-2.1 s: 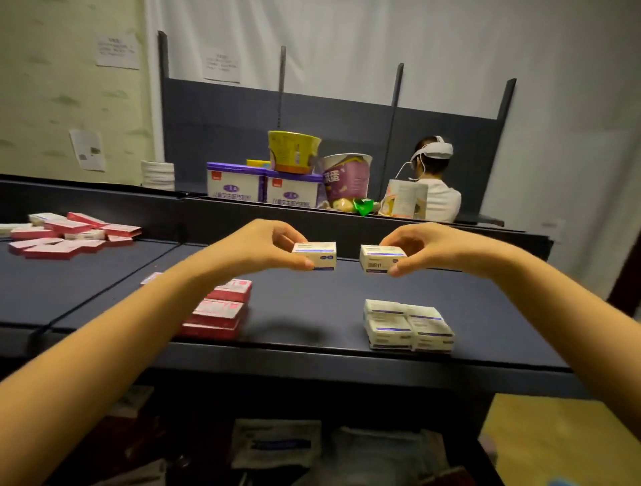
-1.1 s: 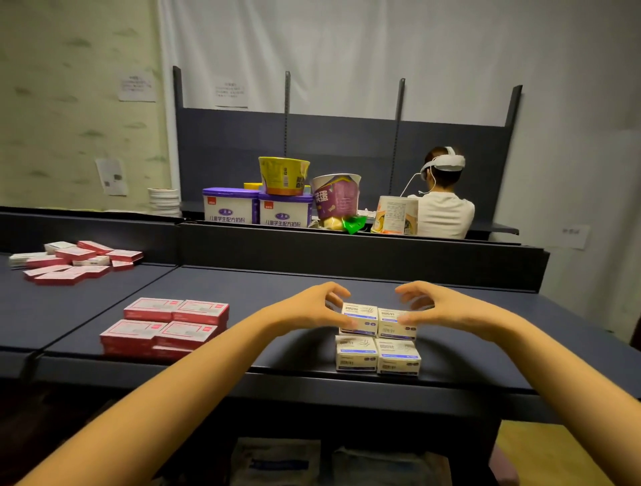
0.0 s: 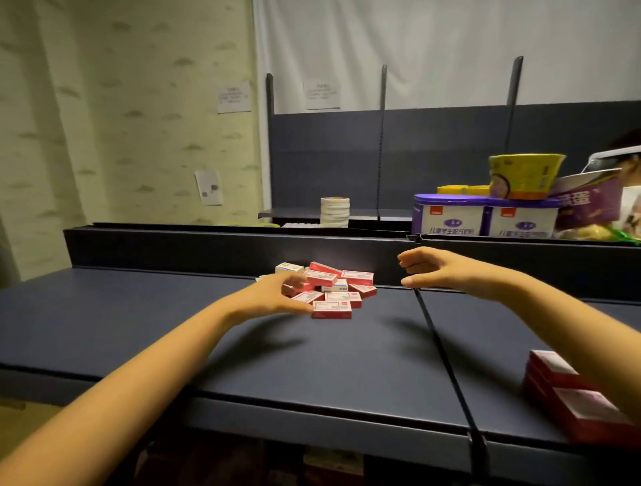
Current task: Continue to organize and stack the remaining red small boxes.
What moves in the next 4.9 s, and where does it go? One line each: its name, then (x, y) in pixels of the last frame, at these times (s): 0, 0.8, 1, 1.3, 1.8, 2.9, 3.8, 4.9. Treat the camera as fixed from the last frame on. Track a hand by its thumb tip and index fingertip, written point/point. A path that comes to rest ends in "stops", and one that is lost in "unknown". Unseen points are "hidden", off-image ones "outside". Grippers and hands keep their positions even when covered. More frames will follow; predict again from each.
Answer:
small red box: (332, 309) (328, 311) (321, 305) (332, 293) (493, 320) (595, 396) stops
small red box: (344, 299) (342, 298) (341, 298) (369, 288) (573, 320) outside hidden hidden
small red box: (319, 278) (319, 278) (319, 278) (319, 278) (319, 278) (319, 278) (319, 278) (284, 280)
small red box: (357, 277) (357, 277) (357, 277) (357, 277) (357, 277) (357, 277) (357, 277) (324, 280)
left hand: (317, 308)/(311, 280) (321, 314)/(318, 300) (317, 304)/(313, 290) (327, 299)/(323, 284) (491, 324)/(484, 303) (615, 407)/(583, 354) (320, 319)/(310, 278) (283, 284)/(281, 272)
right hand: (400, 282)/(395, 259) (353, 303)/(347, 285) (348, 303)/(347, 293) (381, 293)/(377, 283) (593, 328)/(567, 306) outside (417, 312)/(408, 260) (316, 286)/(326, 268)

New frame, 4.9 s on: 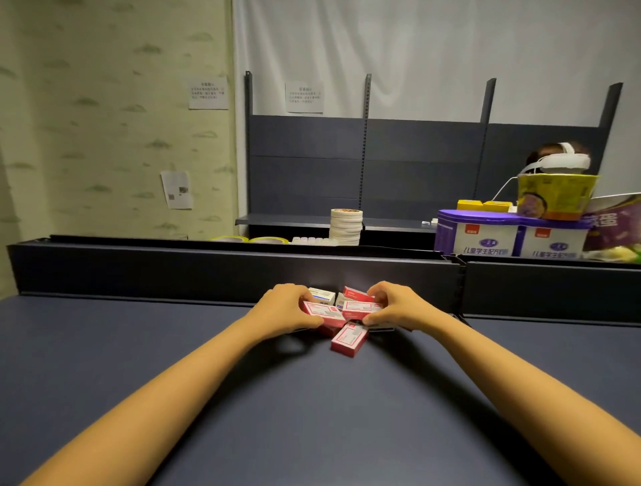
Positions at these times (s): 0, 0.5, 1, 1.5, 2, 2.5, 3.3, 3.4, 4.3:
small red box: (324, 314) (423, 319) outside outside outside outside stops
small red box: (362, 310) (463, 306) outside outside outside outside stops
small red box: (350, 339) (350, 339) (350, 339) (350, 339) (350, 339) (350, 339) (351, 336) (349, 338) (395, 334)
small red box: hidden hidden (397, 304) (397, 304) (397, 304) (397, 304) (397, 304) (396, 304) (448, 294)
left hand: (325, 319)/(316, 302) (423, 325)/(414, 303) outside/(640, 348) outside outside (561, 354)/(523, 317) (350, 350)/(337, 336) (339, 350)/(337, 333) (391, 347)/(382, 322)
right hand: (361, 320)/(365, 296) (473, 315)/(466, 303) outside outside outside outside/(607, 314) (410, 313)/(408, 285) (408, 312)/(406, 285) (460, 304)/(450, 287)

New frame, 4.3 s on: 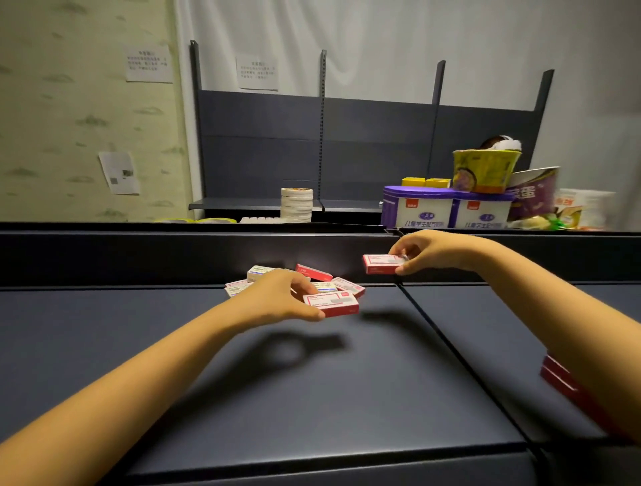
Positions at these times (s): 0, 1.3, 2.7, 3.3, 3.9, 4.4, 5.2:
small red box: (332, 303) (630, 378) hidden hidden hidden (624, 371) (624, 371)
small red box: (385, 264) outside hidden hidden hidden hidden outside
small red box: (286, 296) (286, 296) (286, 296) (284, 296) (274, 270) (311, 255) (588, 326)
small red box: (349, 288) (349, 288) (349, 288) (345, 288) (358, 284) (421, 242) outside
left hand: (326, 314)/(320, 292) outside/(615, 350) (324, 290)/(311, 257) (289, 306)/(271, 293) (274, 278)/(272, 268) (312, 261)/(306, 247) (599, 335)/(568, 312)
right hand: (393, 271)/(386, 256) outside (382, 278)/(379, 247) (346, 295)/(353, 271) (362, 290)/(370, 292) (432, 245)/(429, 243) outside

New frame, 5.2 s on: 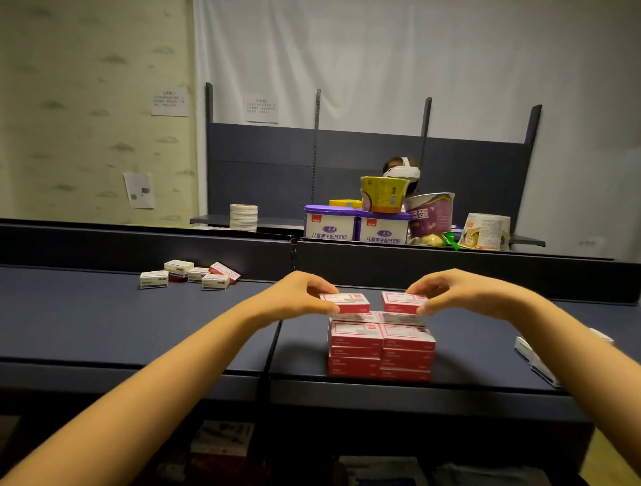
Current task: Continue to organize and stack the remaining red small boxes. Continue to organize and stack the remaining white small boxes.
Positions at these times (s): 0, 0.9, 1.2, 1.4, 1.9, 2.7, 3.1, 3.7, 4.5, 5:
small white and blue box: (153, 280) (153, 280) (153, 280) (153, 279) (151, 278) (155, 273) (160, 270) (242, 304) (555, 324) (594, 352)
small white and blue box: (214, 282) (214, 282) (214, 282) (214, 282) (214, 282) (211, 283) (201, 272) (292, 307) (603, 331) outside
left hand: (338, 306)/(340, 294) (335, 301)/(334, 280) (268, 277)/(269, 259) (213, 270)/(219, 254) (146, 284)/(154, 265) (150, 281)/(155, 268) (156, 277)/(165, 263) (239, 308)/(245, 290) (544, 330)/(536, 316) (573, 356)/(556, 335)
right hand: (413, 312)/(404, 299) (388, 295)/(382, 277) (318, 267)/(318, 253) (263, 252)/(269, 239) (204, 271)/(216, 255) (215, 291)/(223, 279) (210, 279)/(215, 269) (308, 312)/(305, 296) (607, 337)/(591, 320) outside/(621, 343)

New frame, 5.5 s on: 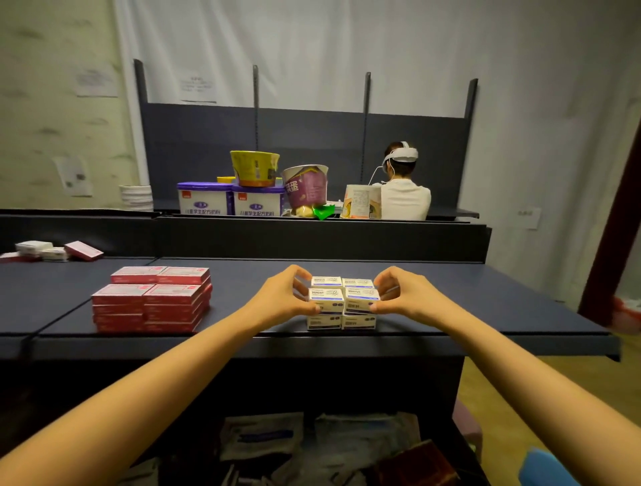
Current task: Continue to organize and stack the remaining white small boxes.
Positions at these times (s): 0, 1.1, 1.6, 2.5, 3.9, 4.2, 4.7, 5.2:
small white and blue box: (33, 248) (33, 248) (33, 248) (33, 248) outside outside outside (9, 292)
small white and blue box: (55, 253) (55, 253) (55, 253) (55, 253) (34, 250) (21, 248) (12, 254) (43, 282)
left hand: (322, 303)/(314, 278) (67, 276)/(69, 240) outside outside outside/(0, 243) outside outside (5, 295)/(28, 280)
right hand: (367, 306)/(373, 285) (114, 272)/(145, 240) outside/(6, 247) (15, 254)/(60, 231) (32, 254)/(45, 245) (19, 257)/(32, 244) (12, 264)/(26, 247) (44, 290)/(61, 267)

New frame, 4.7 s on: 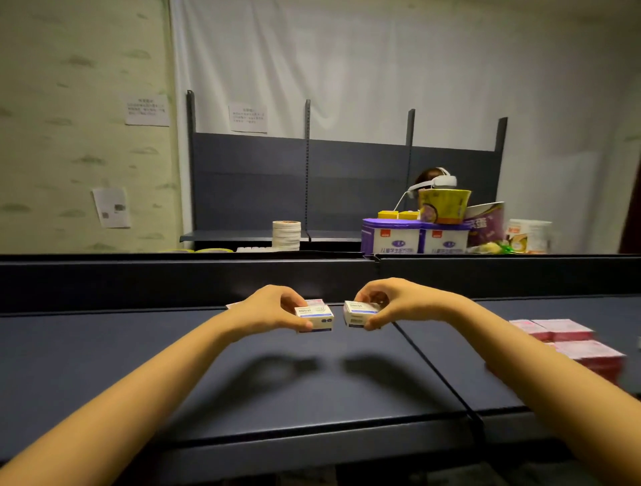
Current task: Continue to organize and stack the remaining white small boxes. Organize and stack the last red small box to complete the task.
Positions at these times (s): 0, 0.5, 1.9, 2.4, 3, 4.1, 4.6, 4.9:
small white and blue box: (314, 318) (523, 369) outside outside outside hidden hidden hidden
small white and blue box: (361, 314) (606, 358) outside outside hidden hidden hidden hidden
left hand: (314, 326)/(311, 308) (518, 373)/(501, 351) outside outside (564, 340)/(502, 306) (260, 318)/(236, 292) (243, 317)/(224, 296) (244, 314)/(233, 309)
right hand: (362, 325)/(352, 304) (607, 367)/(571, 336) outside outside (584, 310)/(536, 270) (315, 313)/(313, 287) (313, 311)/(313, 301) (316, 314)/(316, 308)

